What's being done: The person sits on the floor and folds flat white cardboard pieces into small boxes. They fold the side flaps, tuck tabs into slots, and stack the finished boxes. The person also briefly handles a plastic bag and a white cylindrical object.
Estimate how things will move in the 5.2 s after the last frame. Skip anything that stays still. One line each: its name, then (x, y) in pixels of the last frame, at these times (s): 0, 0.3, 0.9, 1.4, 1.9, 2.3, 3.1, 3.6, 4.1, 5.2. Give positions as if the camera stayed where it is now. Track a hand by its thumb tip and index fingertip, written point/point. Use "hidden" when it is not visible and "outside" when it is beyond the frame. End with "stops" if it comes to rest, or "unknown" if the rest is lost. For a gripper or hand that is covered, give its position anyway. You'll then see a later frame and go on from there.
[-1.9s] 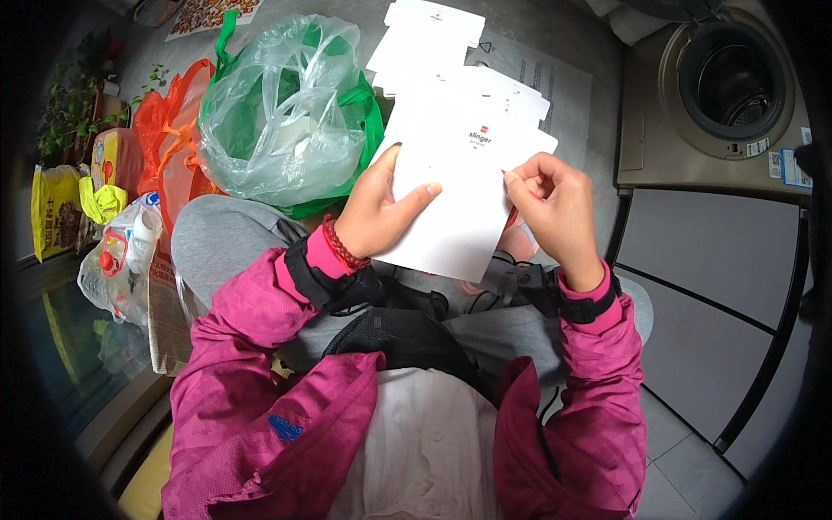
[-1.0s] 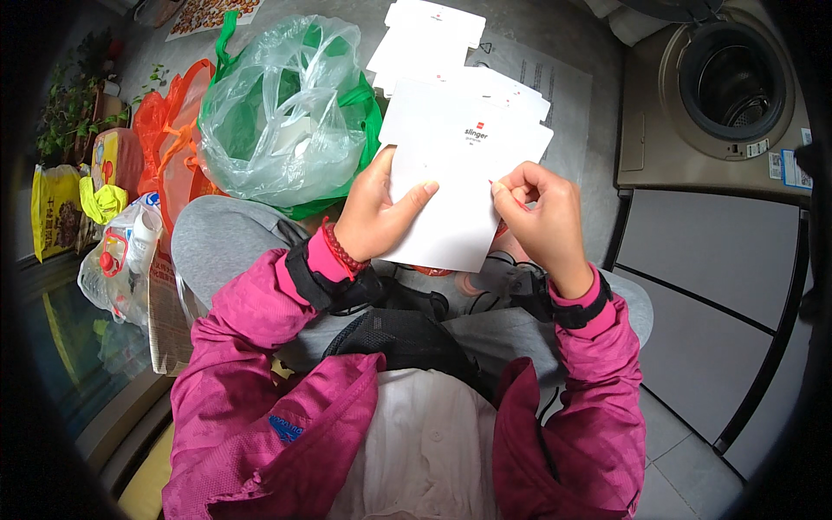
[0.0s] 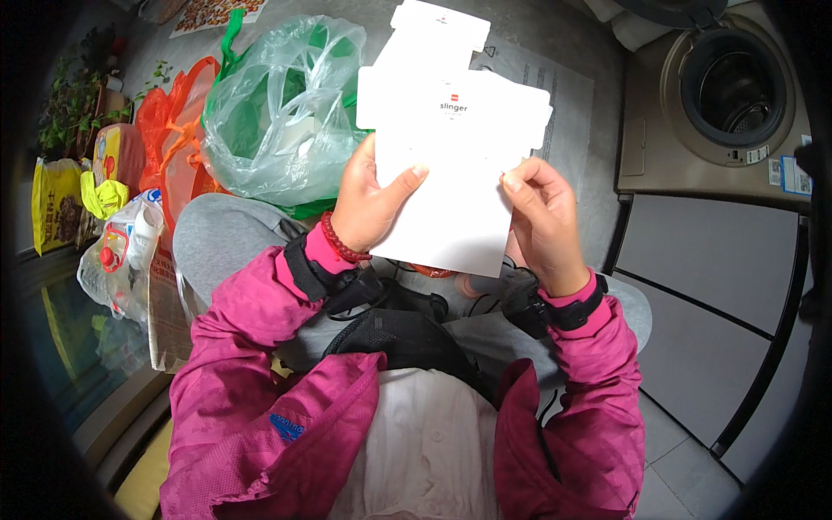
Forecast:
white die-cut cardboard sheet: (449, 169) (456, 177) (514, 110) (551, 117) (524, 116) stops
white die-cut cardboard sheet: hidden hidden (438, 148) (438, 148) (458, 144) (460, 177) (468, 208) (465, 220) (456, 225) (461, 212)
left hand: (425, 169)/(414, 133) (428, 176)/(419, 139) (398, 146)/(385, 116) (388, 151)/(374, 128) (397, 169)/(395, 161) (429, 195)/(433, 183) (434, 212)/(435, 197) (430, 222)/(431, 200) (424, 216)/(422, 197) (426, 201)/(432, 182)
right hand: (510, 182)/(508, 186) (510, 180)/(509, 185) (543, 155)/(543, 162) (561, 146)/(562, 153) (517, 129)/(521, 131) (508, 164)/(509, 163) (523, 186)/(520, 172) (509, 200)/(505, 187) (520, 180)/(510, 175) (518, 180)/(507, 174)

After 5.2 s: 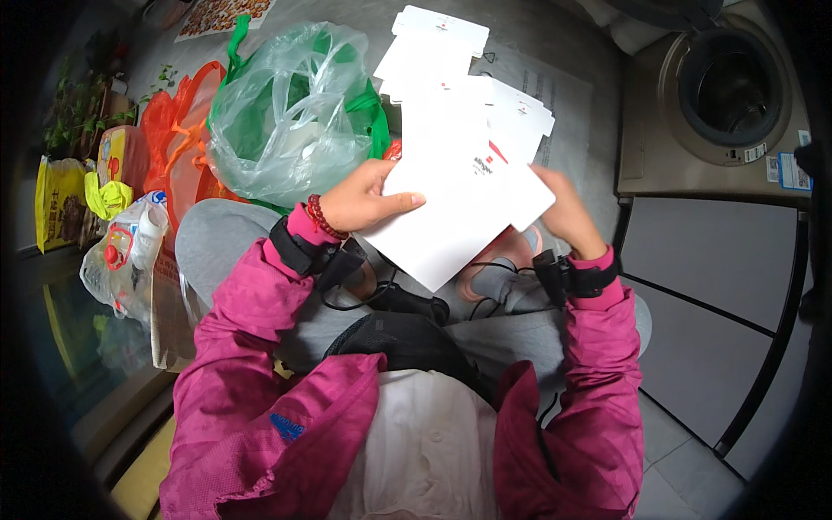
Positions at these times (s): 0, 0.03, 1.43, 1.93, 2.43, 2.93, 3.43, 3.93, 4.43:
white die-cut cardboard sheet: (455, 201) (454, 199) (465, 207) (467, 202) (462, 202) (464, 182) (462, 177) (465, 182) (443, 167)
left hand: (426, 201)/(431, 184) (426, 199)/(432, 181) (450, 206)/(440, 163) (450, 222)/(445, 180) (439, 202)/(437, 159) (442, 203)/(442, 169) (435, 196)/(433, 158) (437, 210)/(438, 176) (419, 174)/(417, 145)
right hand: (516, 181)/(505, 175) (529, 172)/(519, 166) (475, 183)/(488, 188) (477, 181)/(488, 187) (507, 186)/(517, 194) (515, 184)/(525, 193) (504, 189)/(515, 196) (497, 196)/(508, 199) (519, 169)/(518, 173)

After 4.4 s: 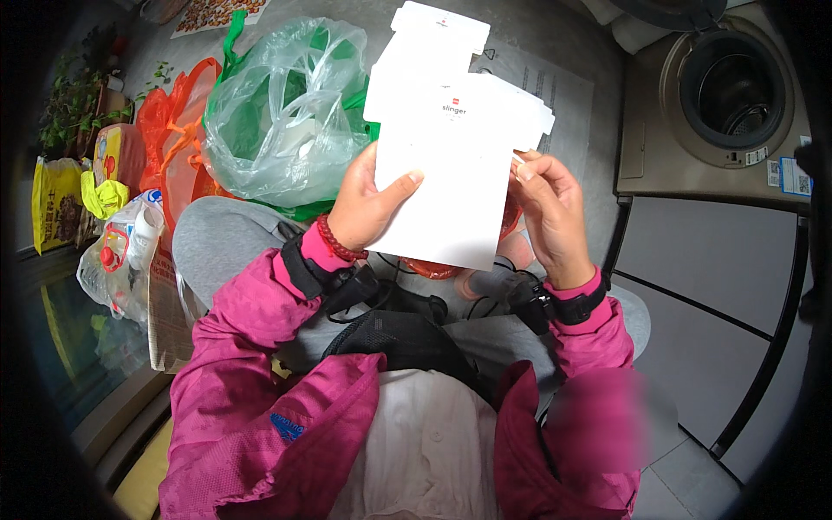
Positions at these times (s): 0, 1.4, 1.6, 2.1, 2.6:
white die-cut cardboard sheet: (446, 172) (562, 114) (525, 121) stops
left hand: (419, 175)/(416, 145) (401, 157)/(399, 140) (398, 157)/(393, 136) (413, 153)/(404, 122) (448, 173)/(455, 173)
right hand: (521, 171)/(520, 175) (576, 139)/(575, 147) (558, 146)/(559, 152) (494, 145)/(496, 144) (467, 184)/(463, 170)

